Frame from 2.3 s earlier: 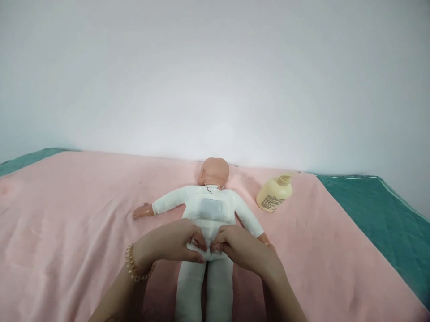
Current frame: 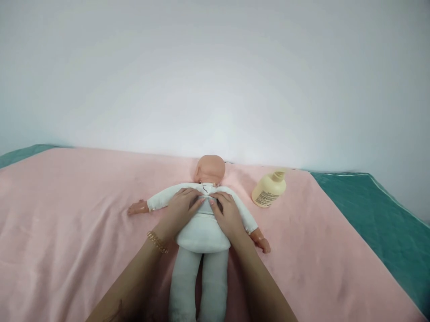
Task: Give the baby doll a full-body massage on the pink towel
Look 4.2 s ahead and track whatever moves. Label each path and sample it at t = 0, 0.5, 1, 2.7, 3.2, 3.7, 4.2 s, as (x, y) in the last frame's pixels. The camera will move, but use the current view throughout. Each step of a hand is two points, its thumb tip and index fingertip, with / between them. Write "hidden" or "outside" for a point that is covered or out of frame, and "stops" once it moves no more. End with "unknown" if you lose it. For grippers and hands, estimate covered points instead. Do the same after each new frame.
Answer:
left hand: (203, 198)/(203, 197) (203, 198)/(205, 191) (202, 198)/(205, 190) (200, 238)/(200, 236) (201, 225)/(201, 222) (201, 213)/(201, 217) (202, 197)/(203, 191)
right hand: (211, 199)/(208, 197) (211, 199)/(209, 193) (210, 199)/(208, 189) (211, 226)/(207, 241) unknown

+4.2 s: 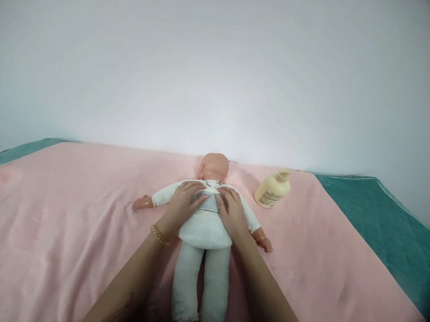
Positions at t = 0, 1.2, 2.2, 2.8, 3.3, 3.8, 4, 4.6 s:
left hand: (206, 195)/(207, 189) (206, 195)/(209, 186) (204, 258)/(209, 248) (205, 232)/(205, 234) (204, 229)/(206, 223) (206, 220)/(208, 217) (207, 218)/(207, 217) (207, 196)/(209, 189)
right hand: (219, 196)/(216, 189) (214, 197)/(212, 187) (213, 240)/(211, 256) (221, 231)/(215, 245) unknown

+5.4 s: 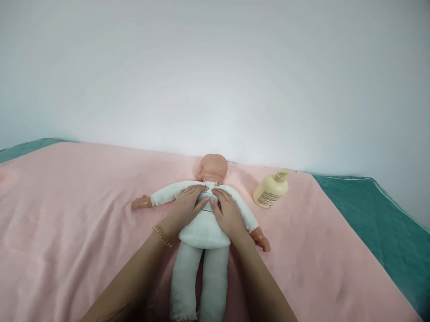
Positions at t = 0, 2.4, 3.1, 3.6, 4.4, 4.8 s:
left hand: (207, 198)/(208, 190) (203, 224)/(203, 225) (204, 215)/(206, 219) (207, 200)/(205, 202) (205, 197)/(207, 192) (205, 197)/(207, 193)
right hand: (213, 198)/(210, 190) (218, 220)/(212, 231) (218, 211)/(210, 221) (220, 196)/(216, 200) (213, 199)/(212, 191) (212, 199)/(211, 192)

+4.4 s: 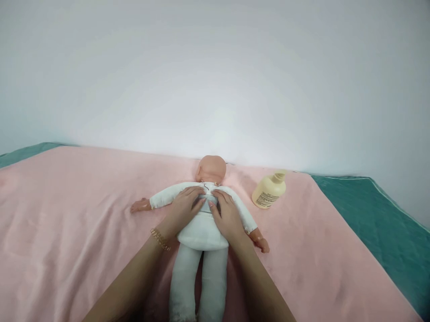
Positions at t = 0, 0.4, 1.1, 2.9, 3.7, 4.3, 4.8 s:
left hand: (204, 199)/(206, 194) (204, 199)/(206, 195) (203, 198)/(206, 189) (202, 231)/(203, 229) (202, 222)/(204, 219) (202, 197)/(203, 193) (205, 200)/(205, 193)
right hand: (212, 200)/(211, 192) (211, 201)/(210, 194) (210, 202)/(211, 188) (213, 222)/(212, 238) (216, 214)/(209, 224) (222, 197)/(217, 199) (212, 199)/(209, 195)

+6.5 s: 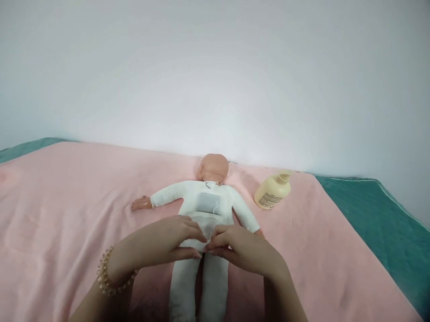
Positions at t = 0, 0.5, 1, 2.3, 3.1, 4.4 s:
left hand: (204, 250)/(210, 244) (202, 254)/(206, 248) (199, 229)/(202, 230) (209, 209)/(207, 216) (207, 199)/(208, 194) (207, 205)/(210, 193)

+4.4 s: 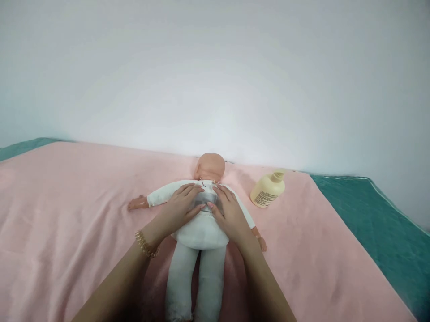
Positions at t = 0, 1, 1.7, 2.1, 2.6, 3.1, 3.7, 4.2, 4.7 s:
left hand: (203, 203)/(206, 192) (206, 246)/(203, 246) (207, 225)/(205, 228) (206, 224)/(207, 225) (207, 212)/(208, 216) (204, 200)/(204, 191) stops
right hand: (210, 201)/(210, 187) (201, 235)/(206, 248) (208, 219)/(206, 232) (210, 217)/(204, 227) (210, 212)/(205, 221) (212, 198)/(209, 192) (208, 200)/(207, 189) stops

